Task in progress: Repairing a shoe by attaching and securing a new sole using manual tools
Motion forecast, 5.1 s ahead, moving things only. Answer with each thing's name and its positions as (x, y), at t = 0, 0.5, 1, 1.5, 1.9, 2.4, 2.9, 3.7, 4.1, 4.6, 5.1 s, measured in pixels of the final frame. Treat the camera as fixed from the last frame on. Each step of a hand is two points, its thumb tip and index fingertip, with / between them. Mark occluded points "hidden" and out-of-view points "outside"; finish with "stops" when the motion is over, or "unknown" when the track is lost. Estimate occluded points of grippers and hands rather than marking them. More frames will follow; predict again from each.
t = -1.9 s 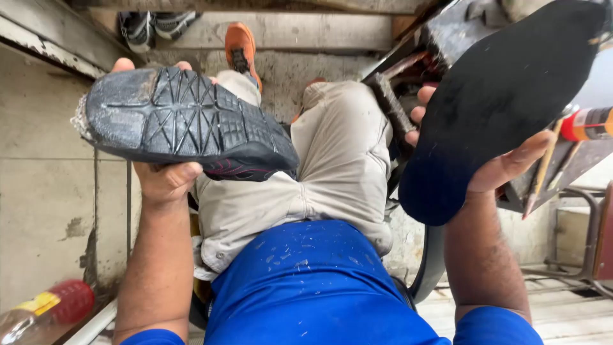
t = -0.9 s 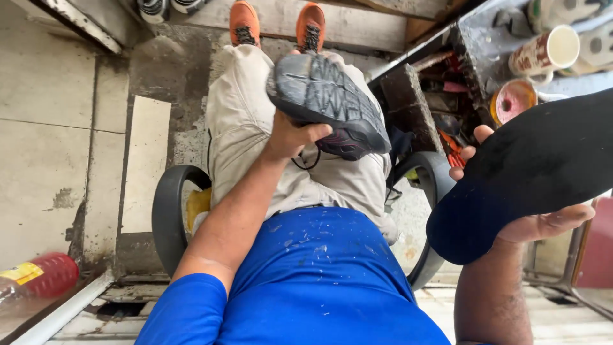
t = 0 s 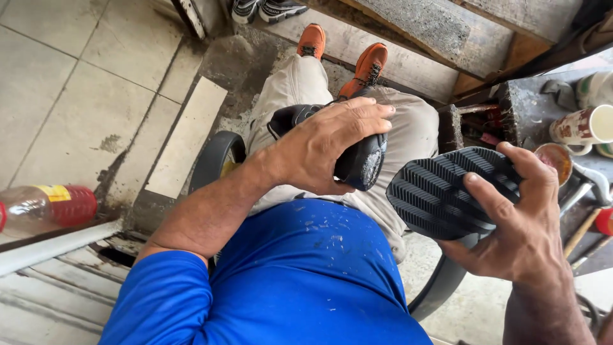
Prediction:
black sneaker with pink heel tab: (335, 139) (327, 145) (324, 147) (322, 147) (324, 146) (322, 145) (324, 136) (321, 134) (319, 131) (323, 125) (331, 107)
black herringbone rubber sole: (469, 194) (454, 197) (449, 199) (448, 198) (447, 199) (443, 200) (434, 199) (420, 189) (403, 180) (378, 144) (360, 104)
left hand: (368, 188)/(389, 128) (365, 191)/(388, 141) (359, 195)/(387, 146) (362, 205)/(388, 148) (358, 203)/(388, 150) (353, 200)/(382, 156) (358, 191)/(378, 195) (353, 197)/(366, 183) (343, 187)/(358, 189) (338, 175)/(348, 145) (332, 142)/(332, 83)
right hand: (438, 231)/(471, 178) (439, 229)/(452, 183) (435, 231)/(445, 186) (436, 234)/(444, 186) (431, 232)/(440, 185) (435, 244)/(435, 186) (430, 238)/(424, 187) (407, 228)/(400, 178) (396, 218)/(390, 170) (374, 188)/(377, 129) (347, 159)/(363, 82)

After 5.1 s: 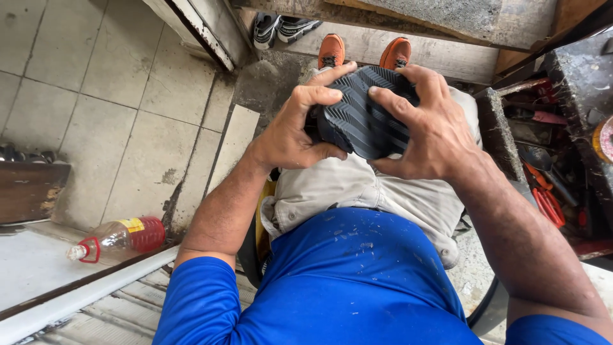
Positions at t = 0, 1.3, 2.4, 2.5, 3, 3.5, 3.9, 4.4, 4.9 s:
black sneaker with pink heel tab: (340, 123) (314, 100) (292, 88) (293, 88) (295, 89) (292, 89) (297, 82) (317, 81) (325, 83)
black herringbone rubber sole: (372, 113) (336, 74) (299, 59) (295, 59) (297, 60) (299, 64) (317, 70) (340, 74) (343, 71)
left hand: (347, 155)/(337, 102) (321, 108)/(299, 42) (273, 51)/(245, 15) (273, 51)/(246, 16) (272, 50)/(248, 19) (271, 49)/(247, 15) (325, 93)/(269, 57) (328, 102)/(298, 77) (352, 124)/(334, 82)
right hand: (371, 166)/(373, 90) (332, 128)/(338, 47) (328, 128)/(331, 76) (328, 128)/(330, 77) (324, 129)/(327, 77) (322, 137)/(327, 80) (325, 131)/(332, 75) (340, 149)/(349, 86) (368, 126)/(361, 96)

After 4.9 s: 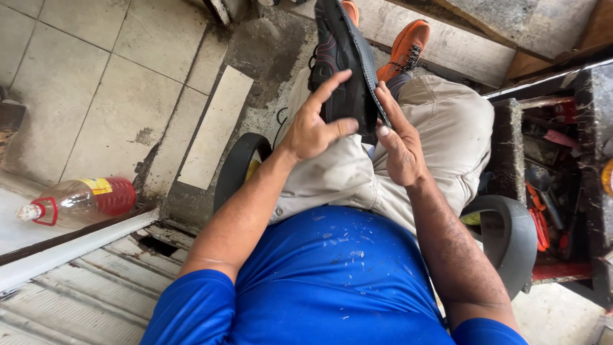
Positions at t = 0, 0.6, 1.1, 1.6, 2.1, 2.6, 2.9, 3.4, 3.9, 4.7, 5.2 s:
black sneaker with pink heel tab: (341, 69) (351, 69) (359, 58) (410, 97) (386, 146) (324, 149) (327, 149) (388, 170) (412, 199) (393, 213) (389, 223)
black herringbone rubber sole: (364, 59) (375, 57) (378, 37) (456, 62) (409, 119) (327, 126) (329, 128) (417, 116) (462, 113) (439, 128) (422, 144)
left hand: (363, 123)/(350, 69) (392, 120)/(366, 66) (410, 101)/(387, 51) (414, 145)/(400, 58) (383, 199)/(417, 94) (279, 166)/(273, 106) (344, 145)/(358, 123) (384, 151)/(374, 114) (426, 175)/(410, 124) (442, 174)/(465, 130) (451, 184)/(464, 135)
right hand: (382, 128)/(378, 92) (403, 122)/(402, 86) (382, 154)/(430, 69) (425, 126)/(464, 52) (395, 158)/(400, 111) (368, 155)/(373, 131) (364, 162)/(395, 113) (453, 177)/outside (515, 162)/outside (427, 169)/(573, 110) (423, 154)/(516, 137)

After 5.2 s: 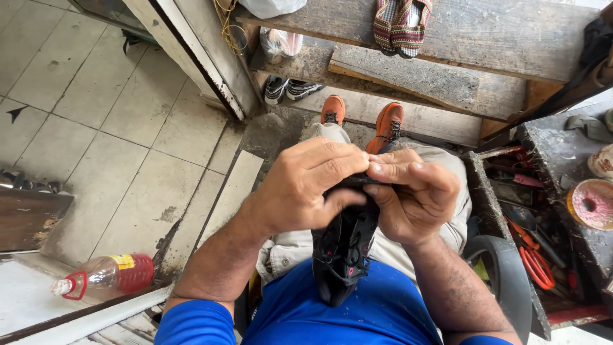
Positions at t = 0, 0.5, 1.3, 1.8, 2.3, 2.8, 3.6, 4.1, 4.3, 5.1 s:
black sneaker with pink heel tab: (345, 233) (346, 234) (341, 234) (340, 234) (335, 232) (347, 224) (345, 245) (351, 245) (351, 245) (355, 241)
black herringbone rubber sole: (356, 176) (368, 179) (352, 173) (346, 180) (336, 173) (365, 155) (387, 185) (404, 193) (403, 195) (404, 185)
left hand: (371, 196)/(372, 165) (364, 195)/(366, 177) (344, 182)/(347, 172) (335, 190)/(334, 177) (330, 180)/(327, 171) (347, 177)/(342, 144) (390, 209)/(399, 172) (402, 207)/(390, 193) (404, 214)/(395, 190) (403, 199)/(398, 180)
right hand: (368, 187)/(415, 166) (363, 201)/(427, 161) (342, 198)/(397, 150) (339, 200)/(384, 160) (336, 193)/(355, 167) (380, 178)/(432, 139) (406, 204)/(426, 200) (412, 210)/(446, 208) (412, 207)/(443, 209) (420, 195)/(457, 203)

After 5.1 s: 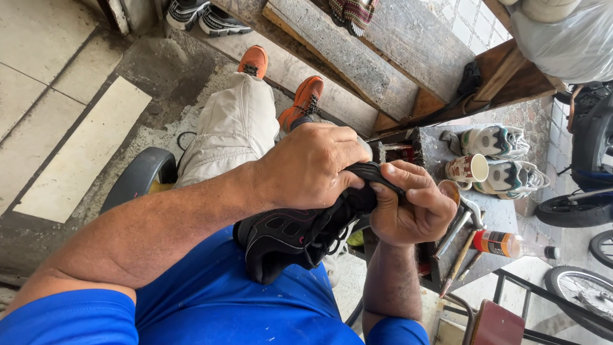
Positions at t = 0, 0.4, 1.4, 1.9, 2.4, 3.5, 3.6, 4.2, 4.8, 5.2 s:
black sneaker with pink heel tab: (306, 222) (312, 217) (330, 245) (290, 191) (272, 176) (296, 165) (304, 172) (289, 202) (286, 197) (294, 197)
black herringbone rubber sole: (369, 171) (373, 165) (357, 197) (301, 171) (276, 157) (293, 135) (305, 144) (265, 194) (266, 179) (275, 177)
left hand: (363, 185)/(365, 165) (369, 177)/(361, 160) (331, 234)/(321, 206) (278, 189)/(288, 159) (266, 174)/(263, 150) (275, 169)/(261, 130) (291, 182)/(278, 145) (287, 152)/(287, 147) (250, 165)/(269, 168) (239, 155)/(253, 166)
right hand: (382, 184)/(418, 198) (379, 178)/(431, 166) (375, 222)/(398, 220) (308, 188)/(323, 179) (275, 176)/(292, 162) (257, 214)/(282, 150) (260, 190)/(291, 162) (268, 258)/(267, 225) (259, 246)/(257, 223) (267, 238)/(267, 212)

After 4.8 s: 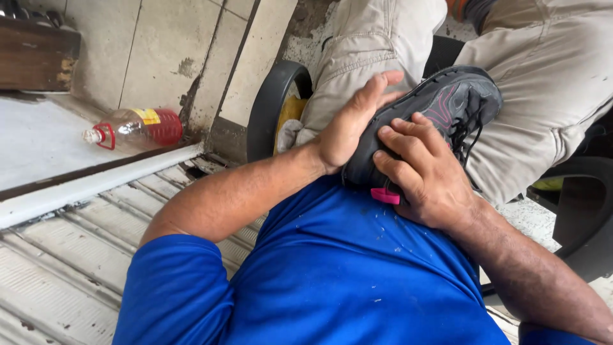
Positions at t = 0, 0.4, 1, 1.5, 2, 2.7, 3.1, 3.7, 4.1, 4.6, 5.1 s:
black sneaker with pink heel tab: (423, 127) (436, 127) (450, 105) (525, 104) (504, 115) (492, 110) (516, 93) (534, 89) (492, 87) (485, 78) (481, 77)
black herringbone rubber sole: (397, 100) (410, 96) (419, 76) (496, 64) (474, 70) (473, 67) (489, 57) (550, 53) (500, 60) (486, 48) (472, 44)
left hand: (373, 81)/(406, 82) (361, 67)/(384, 81) (424, 9)/(477, 9) outside outside outside outside/(503, 8) (481, 66)/(472, 77) (474, 50)/(453, 72) (438, 79)/(450, 56) (421, 81)/(436, 45)
right hand: (378, 186)/(378, 159) (388, 179)/(391, 147) (412, 138)/(467, 87) (525, 109)/outside (488, 115)/(564, 55) (464, 110)/(538, 66) (530, 72)/(596, 36) (600, 105)/outside (489, 89)/(506, 53) (464, 82)/(492, 40) (462, 67)/(479, 38)

